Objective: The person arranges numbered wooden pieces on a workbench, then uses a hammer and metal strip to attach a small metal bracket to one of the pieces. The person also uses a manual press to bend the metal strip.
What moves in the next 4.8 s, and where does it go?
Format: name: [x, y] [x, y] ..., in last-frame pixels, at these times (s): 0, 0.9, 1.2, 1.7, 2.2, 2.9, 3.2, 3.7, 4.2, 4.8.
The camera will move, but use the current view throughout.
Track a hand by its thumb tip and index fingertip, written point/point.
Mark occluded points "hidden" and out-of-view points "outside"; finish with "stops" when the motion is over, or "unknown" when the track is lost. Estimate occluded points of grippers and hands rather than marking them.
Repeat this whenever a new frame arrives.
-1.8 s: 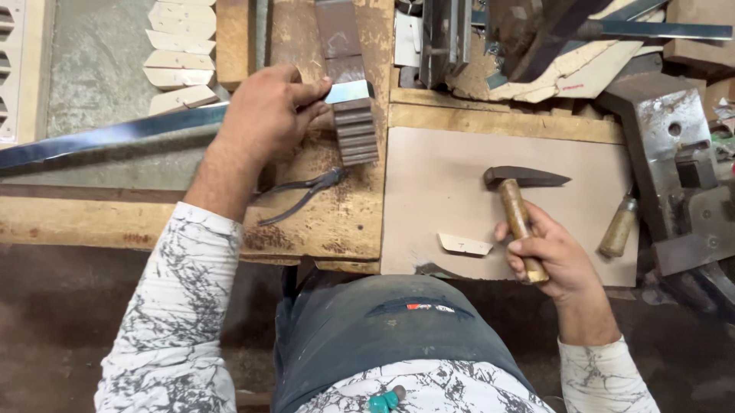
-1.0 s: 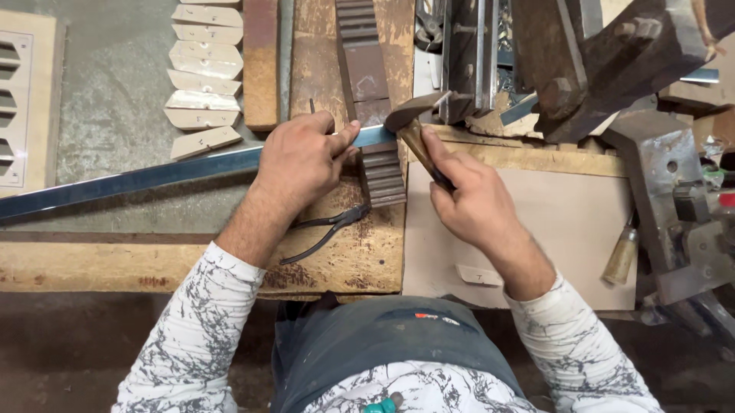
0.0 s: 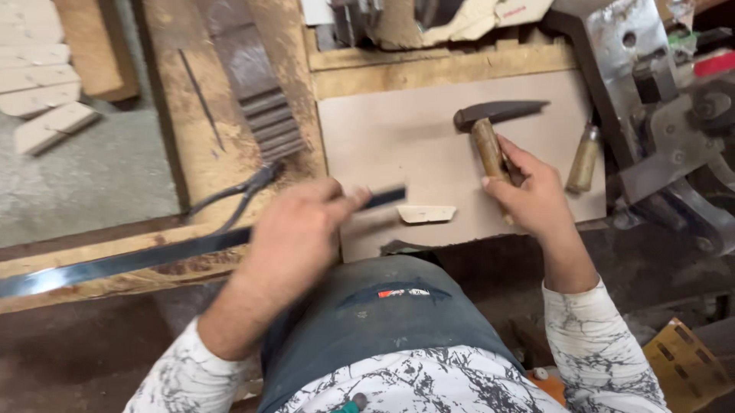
long blue steel strip: [189, 248] [236, 242] [232, 244] [229, 249] [228, 252] [220, 274] [225, 258] [230, 237] [229, 239] [222, 243]
wooden-handled hammer: [489, 149] [467, 146] stops
small numbered wooden piece: [426, 213] [403, 224] [402, 226] [399, 229] [397, 225] [395, 219] [393, 217] [401, 225] stops
left hand: [345, 226]/[360, 191] [368, 238]/[374, 219] [370, 242]/[374, 218] [362, 247]/[364, 224] [362, 256]/[379, 235] [366, 275]/[382, 255] [357, 251]/[374, 234] [358, 245]/[365, 233] [351, 245]/[362, 232] [357, 255]/[372, 233]
right hand: [488, 183]/[494, 134] [426, 231]/[415, 215] [425, 231]/[415, 216] [420, 241]/[415, 222] [422, 244]/[414, 223] [430, 265]/[412, 240] [418, 246]/[397, 205] [424, 231]/[411, 215] [427, 232]/[412, 217] [431, 226]/[412, 215]

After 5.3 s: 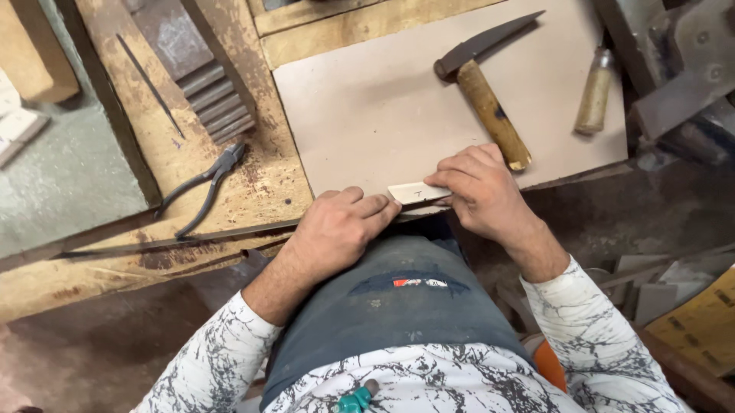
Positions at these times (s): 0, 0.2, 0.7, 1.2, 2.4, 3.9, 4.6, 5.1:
long blue steel strip: [235, 232] [414, 190] outside outside outside outside outside outside
small numbered wooden piece: [419, 193] [415, 177] hidden hidden hidden hidden hidden hidden
steel lever of the manual press: hidden hidden outside [727, 281] [697, 278] [683, 284] [668, 291] [692, 283]
left hand: [374, 229]/[393, 205] [367, 221]/[396, 198] [401, 29]/[432, 5] [420, 9]/outside [434, 7]/outside outside [424, 20]/outside [439, 11]/outside
right hand: [446, 197]/[431, 181] [454, 205]/[465, 163] [610, 224]/[652, 213] [621, 262]/[639, 266] [615, 279]/[624, 280] [616, 283]/[622, 296] [608, 293]/[617, 294] [609, 273]/[637, 272]

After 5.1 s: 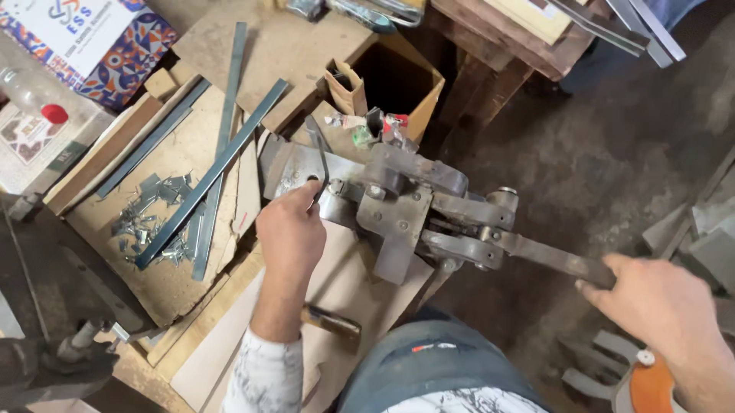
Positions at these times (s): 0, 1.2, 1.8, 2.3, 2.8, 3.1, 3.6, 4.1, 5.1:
long blue steel strip: [323, 172] [188, 409] [195, 407] [322, 317] [346, 304] [409, 245] [461, 187] stops
wooden-handled hammer: [332, 324] [332, 324] [332, 324] [332, 324] [412, 260] [561, 278] [537, 182] [521, 184] [509, 180]
small numbered wooden piece: hidden [239, 349] [241, 341] [238, 301] stops
steel lever of the manual press: [609, 275] hidden hidden hidden [537, 219] stops
left hand: [313, 204]/[320, 182] [299, 358]/[301, 335] [305, 352]/[307, 329] [301, 366]/[308, 337] [331, 332]/[331, 302] [396, 274]/[397, 260] [455, 209]/[453, 202] [459, 208]/[456, 202] [458, 203]/[455, 198]
right hand: [582, 286]/[608, 269] [347, 302]/[325, 300] [346, 292]/[328, 294] [348, 250]/[332, 221] [445, 288]/[426, 260] [550, 303]/[537, 266] [558, 222]/[548, 173] [547, 211]/[530, 185] [552, 211]/[521, 172]

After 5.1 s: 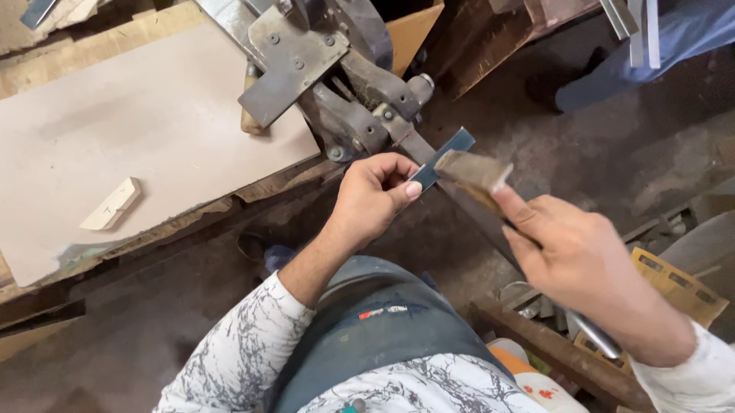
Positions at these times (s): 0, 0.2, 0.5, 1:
long blue steel strip: [430, 171] [431, 174] [247, 188] [243, 282]
wooden-handled hammer: [482, 187] [511, 188] [365, 227] [271, 186]
left hand: [418, 189]/[418, 183] [415, 192]/[415, 182] [237, 233]/[225, 213] [212, 311]/[220, 297]
right hand: [506, 233]/[496, 183] [513, 244]/[520, 187] [385, 271]/[383, 218] [291, 222]/[272, 188]

